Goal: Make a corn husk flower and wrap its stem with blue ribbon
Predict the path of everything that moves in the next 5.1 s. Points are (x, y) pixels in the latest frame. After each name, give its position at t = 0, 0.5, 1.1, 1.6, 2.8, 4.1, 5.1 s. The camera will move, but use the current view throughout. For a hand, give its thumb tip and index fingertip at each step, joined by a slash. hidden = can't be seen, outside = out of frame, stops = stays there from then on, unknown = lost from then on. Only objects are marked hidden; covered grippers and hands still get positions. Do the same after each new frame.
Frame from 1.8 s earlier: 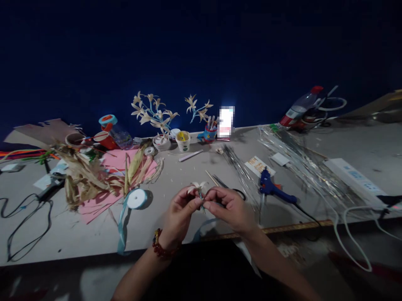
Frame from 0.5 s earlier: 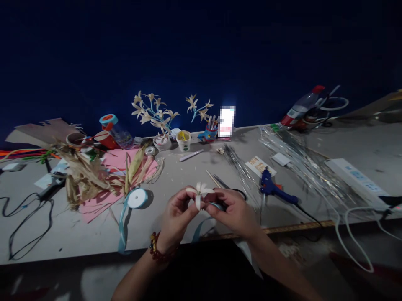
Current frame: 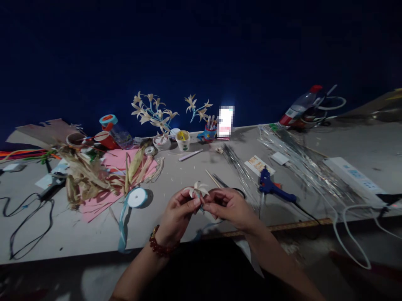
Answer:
light blue ribbon: (201, 231) (198, 229) (197, 226) (199, 226) (199, 226) (204, 228) (210, 233)

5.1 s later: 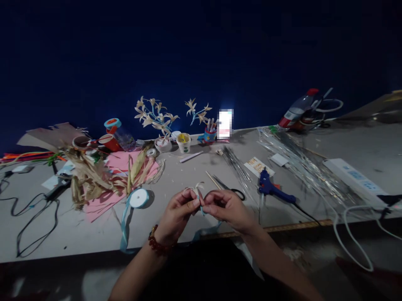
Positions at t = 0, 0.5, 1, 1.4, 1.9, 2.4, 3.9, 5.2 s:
light blue ribbon: (209, 229) (202, 227) (195, 229) (197, 226) (196, 225) (197, 228) (198, 229) (200, 230)
left hand: (201, 199)/(200, 203) (198, 195)/(195, 196) (198, 198)/(196, 197) (199, 198)/(196, 199) (200, 197)/(198, 198) (200, 197)/(198, 199) (199, 196)/(195, 198) (200, 200)/(197, 202)

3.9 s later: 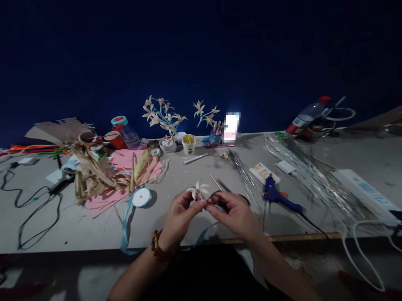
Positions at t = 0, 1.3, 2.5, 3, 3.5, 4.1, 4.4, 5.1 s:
light blue ribbon: (203, 234) (206, 235) (215, 237) (209, 236) (209, 236) (214, 235) (206, 233) (219, 237)

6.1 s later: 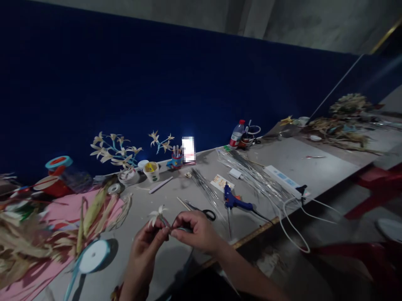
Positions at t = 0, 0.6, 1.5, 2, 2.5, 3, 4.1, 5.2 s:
white corn husk flower: (158, 217) (156, 223) (153, 223) (151, 226) (149, 223) (151, 224) (152, 230) (156, 230)
light blue ribbon: (188, 262) (187, 261) (181, 242) (179, 249) (162, 259) (163, 256) (165, 248) (163, 264)
left hand: (168, 227)/(165, 230) (166, 228)/(165, 232) (164, 228)/(163, 233) (162, 229)/(162, 230) (160, 229)/(157, 231) (163, 227)/(160, 230) (163, 230)/(163, 229) (166, 233)/(167, 234)
right hand: (172, 234)/(175, 235) (173, 232)/(173, 235) (174, 234)/(173, 238) (170, 246)/(167, 250) (177, 236)/(173, 230) (164, 237)/(170, 240) (167, 240)/(174, 240) (173, 235)/(171, 242)

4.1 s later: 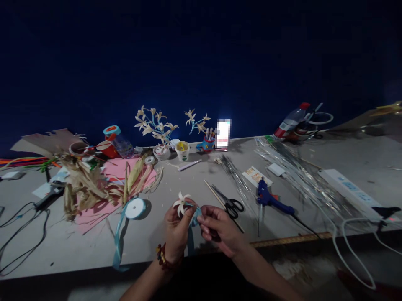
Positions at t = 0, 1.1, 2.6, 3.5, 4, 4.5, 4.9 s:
light blue ribbon: (194, 222) (190, 234) (195, 220) stops
blue hot glue gun: (266, 196) (266, 196) (269, 194) (272, 192) (278, 181) (268, 189) (271, 188)
left hand: (193, 206)/(192, 206) (195, 209)/(195, 211) (194, 211)/(189, 211) stops
right hand: (197, 217)/(202, 218) (202, 213)/(199, 219) (276, 206)/(270, 196) (280, 199)/(270, 187) (282, 191)/(276, 179) (267, 200)/(264, 185) (260, 193)/(258, 188)

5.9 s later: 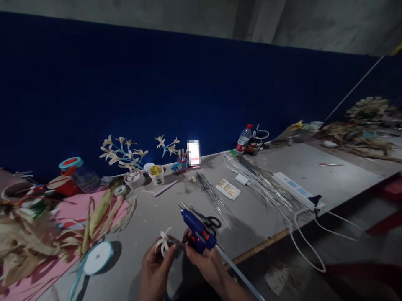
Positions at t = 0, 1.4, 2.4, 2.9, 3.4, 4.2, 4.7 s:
white corn husk flower: (165, 241) (166, 241) (156, 237) (154, 232) (154, 232) (164, 236) (164, 236)
light blue ribbon: (177, 252) (176, 254) (169, 249) (166, 245) (168, 245) (174, 249) (175, 246)
blue hot glue gun: (199, 230) (195, 234) (210, 183) (207, 249) (201, 241) (192, 227) (190, 226)
left hand: (178, 243)/(176, 242) (177, 245)/(177, 244) (167, 239)/(165, 239) (165, 232)/(164, 236) (166, 232)/(163, 237) (176, 237)/(176, 239) (177, 237)/(178, 239)
right hand: (186, 244)/(188, 234) (184, 246)/(186, 237) (202, 187)/(202, 191) (200, 260)/(202, 240) unknown

